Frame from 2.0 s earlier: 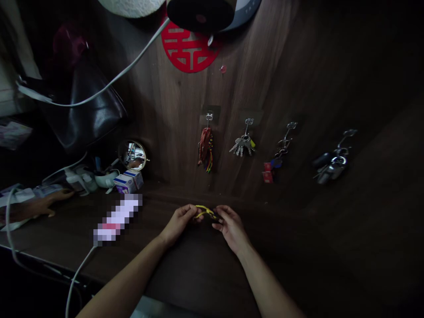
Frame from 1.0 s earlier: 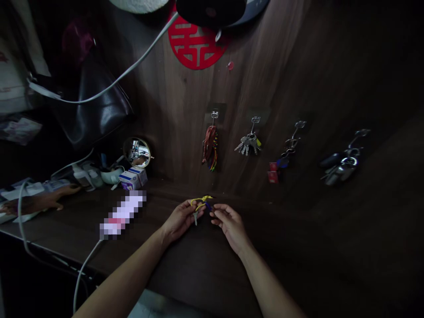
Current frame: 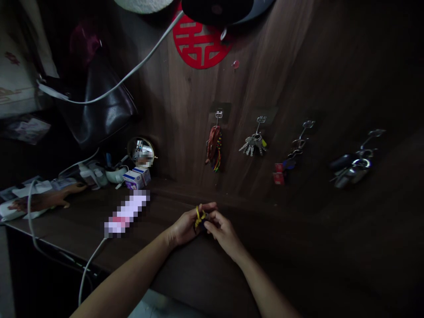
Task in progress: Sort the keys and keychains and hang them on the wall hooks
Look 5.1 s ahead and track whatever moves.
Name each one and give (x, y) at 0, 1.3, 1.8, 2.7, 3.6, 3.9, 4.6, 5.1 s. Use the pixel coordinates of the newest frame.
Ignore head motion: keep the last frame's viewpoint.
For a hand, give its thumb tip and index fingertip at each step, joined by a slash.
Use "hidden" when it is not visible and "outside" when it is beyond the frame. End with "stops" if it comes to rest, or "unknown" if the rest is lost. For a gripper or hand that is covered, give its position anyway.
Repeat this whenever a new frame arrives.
yellow cord keychain: (200, 219) (208, 200) (209, 165) (217, 143) stops
left hand: (203, 205)/(214, 206) (207, 189)/(206, 196) (210, 153)/(215, 153) (220, 124)/(217, 126) (201, 167)/(209, 164) (195, 196)/(201, 197) (197, 233)/(202, 233) (199, 244)/(209, 228)
right hand: (204, 222)/(206, 224) (220, 215)/(216, 217) (220, 216)/(216, 217) (221, 216)/(215, 217) (221, 214)/(217, 216) (221, 215)/(217, 216) (218, 219)/(217, 220) (256, 231)/(249, 216)

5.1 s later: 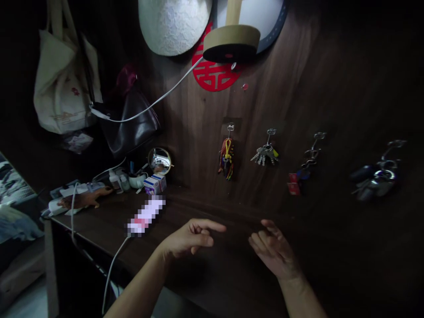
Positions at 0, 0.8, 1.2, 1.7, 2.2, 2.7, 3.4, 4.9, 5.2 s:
yellow cord keychain: (228, 155) (228, 155) (228, 155) (225, 148) (221, 141) (196, 194) hidden hidden (196, 225)
brown cord keychain: (223, 152) (223, 152) (223, 152) (224, 145) (229, 139) hidden hidden hidden hidden
red multicolored braided cord: (229, 168) (229, 168) (229, 168) (228, 151) (225, 168) (181, 217) hidden hidden (194, 225)
silver keys with yellow tag: (266, 154) (266, 154) (266, 154) (266, 154) (266, 154) (266, 154) (268, 153) (277, 148) (275, 145)
left hand: (215, 244)/(223, 231) (194, 205)/(198, 189) (235, 162)/(219, 147) (228, 156)/(225, 151) (236, 148)/(230, 149) (196, 204)/(198, 202) (271, 158)/(255, 150) (287, 149)/(283, 151) (275, 152)/(270, 152)
right hand: (270, 237)/(262, 223) (283, 227)/(281, 205) (235, 226)/(227, 222) (251, 181)/(244, 176) (246, 141)/(235, 130) (278, 151)/(267, 141) (303, 155)/(290, 146) (293, 142)/(277, 135) (300, 143)/(277, 134)

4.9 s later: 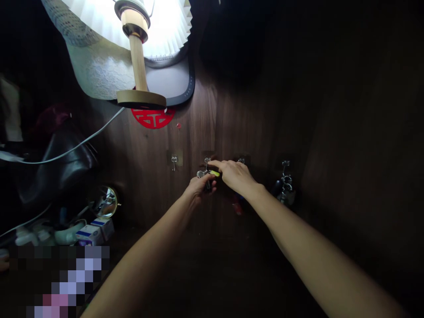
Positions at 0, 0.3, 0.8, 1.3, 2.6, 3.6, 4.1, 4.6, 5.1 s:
silver keys with yellow tag: (207, 176) (205, 174) (206, 180) hidden hidden (168, 295) stops
keychain with red and blue tags: (237, 204) (237, 204) (237, 204) (237, 204) (248, 180) (204, 288) stops
car key bunch with gray fobs: (286, 188) (286, 188) (286, 188) (286, 188) (286, 188) (291, 195) (289, 195) (282, 193) (201, 259)
left hand: (217, 175)/(214, 177) (209, 180)/(205, 180) (209, 187)/(205, 189) unknown
right hand: (219, 170)/(208, 164) (224, 170)/(209, 163) (224, 172)/(209, 163) (256, 171)/(241, 157) (261, 174)/(246, 165) (307, 194)/(301, 178) (304, 182)/(288, 166) (302, 182)/(286, 167) (271, 211)/(257, 202)

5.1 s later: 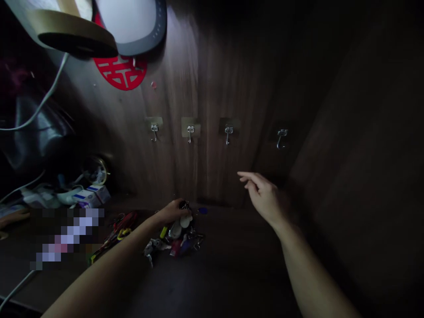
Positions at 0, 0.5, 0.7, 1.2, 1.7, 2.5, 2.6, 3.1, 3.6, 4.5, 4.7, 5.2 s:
car key bunch with gray fobs: (182, 223) (180, 221) (180, 221) (165, 219) (157, 220) stops
left hand: (191, 212)/(190, 206) (157, 212)/(167, 208) (144, 218)/(153, 218) (136, 230)/(142, 234) (135, 232)/(143, 235) (121, 221)/(124, 230) (121, 222)/(122, 231) (118, 221)/(114, 238) (67, 206)/(91, 232) (106, 206)/(116, 216) (113, 213)/(121, 206) (125, 224)/(127, 219)
right hand: (252, 183)/(238, 174) (221, 221)/(209, 218) (203, 225)/(193, 221) (176, 230)/(162, 217) (185, 223)/(179, 209) (183, 226)/(181, 221) (183, 226)/(181, 222) (180, 227)/(180, 226) (199, 207)/(181, 231) (167, 209)/(168, 211) (169, 220)/(167, 214) (166, 227)/(164, 223)

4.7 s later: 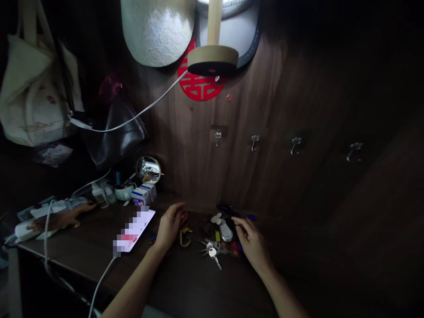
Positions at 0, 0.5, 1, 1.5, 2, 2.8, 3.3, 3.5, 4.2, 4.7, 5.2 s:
brown cord keychain: hidden hidden (181, 218) (184, 210) (208, 215) (225, 225) (218, 209) (215, 190) (214, 156) (215, 161) (215, 161)
left hand: (181, 212)/(185, 206) (188, 225)/(187, 219) (181, 213)/(181, 214) (181, 205)/(181, 204) (206, 207)/(208, 205) (227, 226)/(227, 217) (219, 198)/(219, 201) (219, 177)/(218, 179) (216, 143)/(216, 143) (203, 169)/(203, 167) (178, 207)/(182, 205)
right hand: (237, 225)/(231, 219) (229, 231)/(225, 227) (235, 229)/(229, 225) (229, 233)/(220, 230) (224, 231)/(220, 224) (230, 227)/(227, 229) (225, 232)/(221, 230) (226, 231)/(221, 232) (229, 229)/(223, 232) (227, 229)/(222, 233) (225, 231)/(221, 233)

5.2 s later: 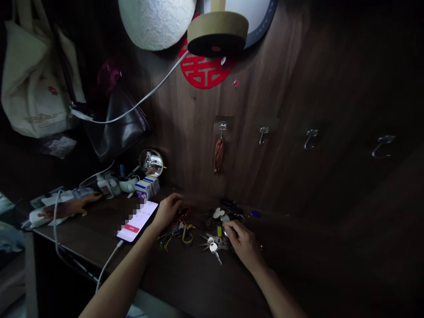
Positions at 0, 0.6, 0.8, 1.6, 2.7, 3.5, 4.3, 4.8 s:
multicolored cord with black loop: (184, 216) (188, 217) (188, 216) (186, 213) (217, 212) (207, 199) (223, 148) (221, 147)
left hand: (180, 201)/(184, 199) (190, 217)/(189, 210) (191, 221)/(193, 213) (177, 191)/(188, 191) (214, 214)/(220, 214) (208, 199)/(211, 203) (223, 144)/(222, 148) (217, 158)/(214, 159)
right hand: (227, 227)/(223, 229) (227, 227)/(223, 229) (228, 227)/(223, 229) (227, 226)/(223, 230) (221, 214)/(216, 219) (224, 213)/(218, 215) (227, 210)/(222, 215) (227, 211)/(222, 215)

